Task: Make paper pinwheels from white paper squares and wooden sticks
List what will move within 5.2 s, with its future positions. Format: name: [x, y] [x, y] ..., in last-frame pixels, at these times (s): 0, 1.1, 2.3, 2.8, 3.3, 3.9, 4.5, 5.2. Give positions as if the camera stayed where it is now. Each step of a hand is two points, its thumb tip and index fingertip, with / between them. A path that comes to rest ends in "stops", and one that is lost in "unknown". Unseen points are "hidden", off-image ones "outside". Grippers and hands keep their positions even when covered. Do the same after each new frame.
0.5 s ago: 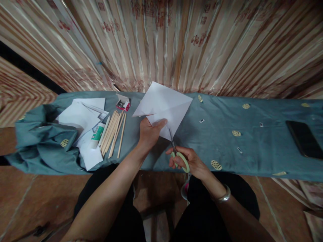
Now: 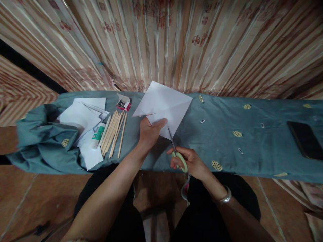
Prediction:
white paper square with diagonal slits: [163, 108] [167, 111] [171, 115] [172, 116] [172, 117] [173, 117] [173, 118] [163, 108]
scissors with pale green handles: [176, 151] [177, 149] [179, 149] [180, 149] [180, 149] [180, 149] [180, 149] [182, 155]
left hand: [167, 119]/[163, 117] [168, 123]/[165, 120] [171, 127]/[168, 123] [173, 128]/[168, 124] [173, 129]/[169, 124] [173, 129]/[168, 123] [174, 130]/[169, 124] [165, 121]/[160, 115]
right hand: [169, 160]/[168, 155] [170, 157]/[169, 153] [170, 155]/[171, 150] [171, 154]/[173, 142] [172, 153]/[173, 142] [171, 153]/[174, 143] [171, 153]/[174, 144] [176, 167]/[174, 148]

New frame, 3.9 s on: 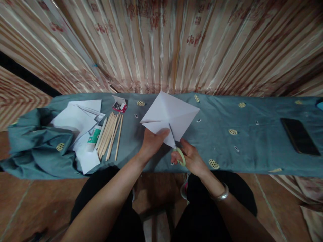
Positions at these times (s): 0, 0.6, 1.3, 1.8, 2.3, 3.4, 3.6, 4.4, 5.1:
white paper square with diagonal slits: [169, 118] [169, 119] [158, 110] [177, 130] [182, 131] [158, 109] [159, 110] [162, 112] [161, 113]
scissors with pale green handles: [177, 149] [177, 149] [179, 155] [220, 130] [210, 132] [182, 154] stops
left hand: [169, 130]/[165, 124] [170, 130]/[165, 125] [161, 122]/[156, 117] [171, 138]/[169, 134] [176, 137]/[175, 134] [146, 110]/[146, 104] [148, 112]/[150, 106] [151, 113]/[154, 110] [150, 113]/[152, 109]
right hand: [168, 154]/[171, 144] [168, 154]/[171, 145] [173, 168]/[171, 149] [214, 130]/[207, 128] [198, 135]/[200, 130] [178, 164]/[171, 155] [179, 163]/[171, 155] [176, 162]/[171, 155] [175, 163]/[172, 156]

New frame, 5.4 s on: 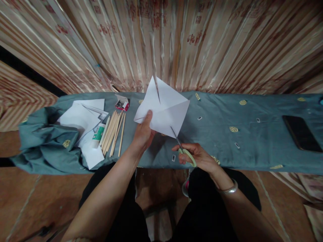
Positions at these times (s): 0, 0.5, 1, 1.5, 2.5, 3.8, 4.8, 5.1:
white paper square with diagonal slits: [162, 110] [164, 112] [164, 111] [167, 113] [170, 115] [170, 116] [177, 135] [179, 139]
scissors with pale green handles: [182, 149] [182, 148] [182, 147] [183, 147] [184, 147] [184, 147] [211, 129] [203, 135]
left hand: [151, 110]/[151, 105] [155, 111]/[155, 108] [153, 113]/[156, 109] [157, 114]/[160, 113] [161, 115]/[163, 115] [161, 116]/[163, 117] [172, 127]/[170, 126] [175, 129]/[173, 129]
right hand: [176, 158]/[173, 152] [176, 156]/[172, 151] [176, 155]/[173, 150] [175, 155]/[173, 149] [175, 154]/[173, 146] [175, 153]/[178, 150] [200, 134]/[201, 128] [193, 142]/[192, 133]

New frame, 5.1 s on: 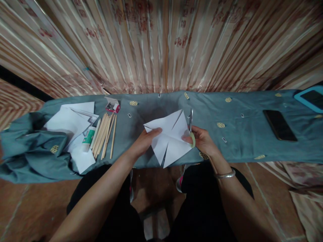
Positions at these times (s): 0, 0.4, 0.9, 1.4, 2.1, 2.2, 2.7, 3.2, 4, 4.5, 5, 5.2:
white paper square with diagonal slits: [169, 137] [172, 122] [177, 115] [164, 120] [153, 108] [154, 108] [155, 109] [155, 109] [157, 111] [157, 111] [160, 114] [160, 114]
scissors with pale green handles: [191, 132] [193, 128] [198, 124] [185, 129] [172, 147] [173, 147] [173, 146] [173, 147] [172, 145] stops
left hand: [164, 128]/[162, 128] [165, 129]/[171, 125] [173, 137]/[172, 126] [165, 130]/[162, 125] [157, 120]/[151, 109] [158, 120]/[151, 110] [159, 121]/[152, 110] [159, 121]/[152, 110] [160, 123]/[153, 112] [160, 124]/[157, 117] [162, 128]/[158, 122] [162, 127]/[157, 119]
right hand: [182, 139]/[182, 131] [180, 131]/[185, 128] [183, 125]/[187, 124] [175, 130]/[176, 129] [169, 152]/[165, 152] [169, 151]/[165, 151] [168, 150]/[165, 151] [167, 153]/[165, 151] [166, 155]/[166, 150] [165, 155]/[166, 149] [166, 153]/[166, 146] [165, 153]/[166, 147]

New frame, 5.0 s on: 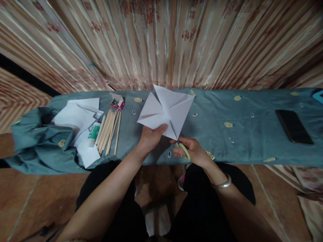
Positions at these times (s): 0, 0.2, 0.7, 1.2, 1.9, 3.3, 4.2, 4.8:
white paper square with diagonal slits: [166, 112] [166, 111] [167, 113] [168, 114] [167, 115] [169, 128] [166, 127] [164, 127]
scissors with pale green handles: [180, 143] [179, 143] [179, 143] [180, 142] [180, 143] [209, 129] [204, 131] [204, 131]
left hand: [167, 125]/[163, 119] [167, 125]/[162, 117] [168, 126]/[164, 120] [169, 128]/[165, 122] [169, 128]/[165, 123] [156, 132]/[155, 119] [168, 144]/[170, 135] [168, 144]/[169, 135]
right hand: [171, 151]/[171, 145] [170, 151]/[170, 145] [170, 150]/[170, 146] [170, 149]/[171, 146] [169, 149]/[172, 147] [207, 133]/[213, 131] [180, 134]/[175, 127] [181, 131]/[180, 122]

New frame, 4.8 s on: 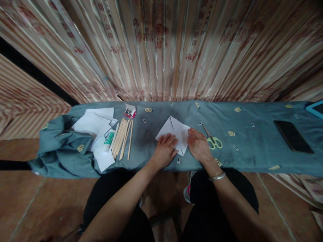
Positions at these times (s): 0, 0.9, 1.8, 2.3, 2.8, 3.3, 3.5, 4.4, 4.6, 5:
left hand: [177, 150]/[178, 141] [167, 152]/[168, 142] [166, 150]/[168, 141] [165, 153]/[167, 142] [164, 152]/[166, 141] [166, 154]/[166, 143] [165, 154]/[166, 143] [123, 135]/[124, 129] [108, 138]/[107, 132] [109, 137]/[105, 129]
right hand: [189, 138]/[187, 130] [178, 142]/[188, 130] [177, 139]/[188, 128] [177, 139]/[188, 129] [178, 139]/[187, 129] [178, 140]/[187, 130] [179, 138]/[185, 130] [172, 137]/[174, 130] stops

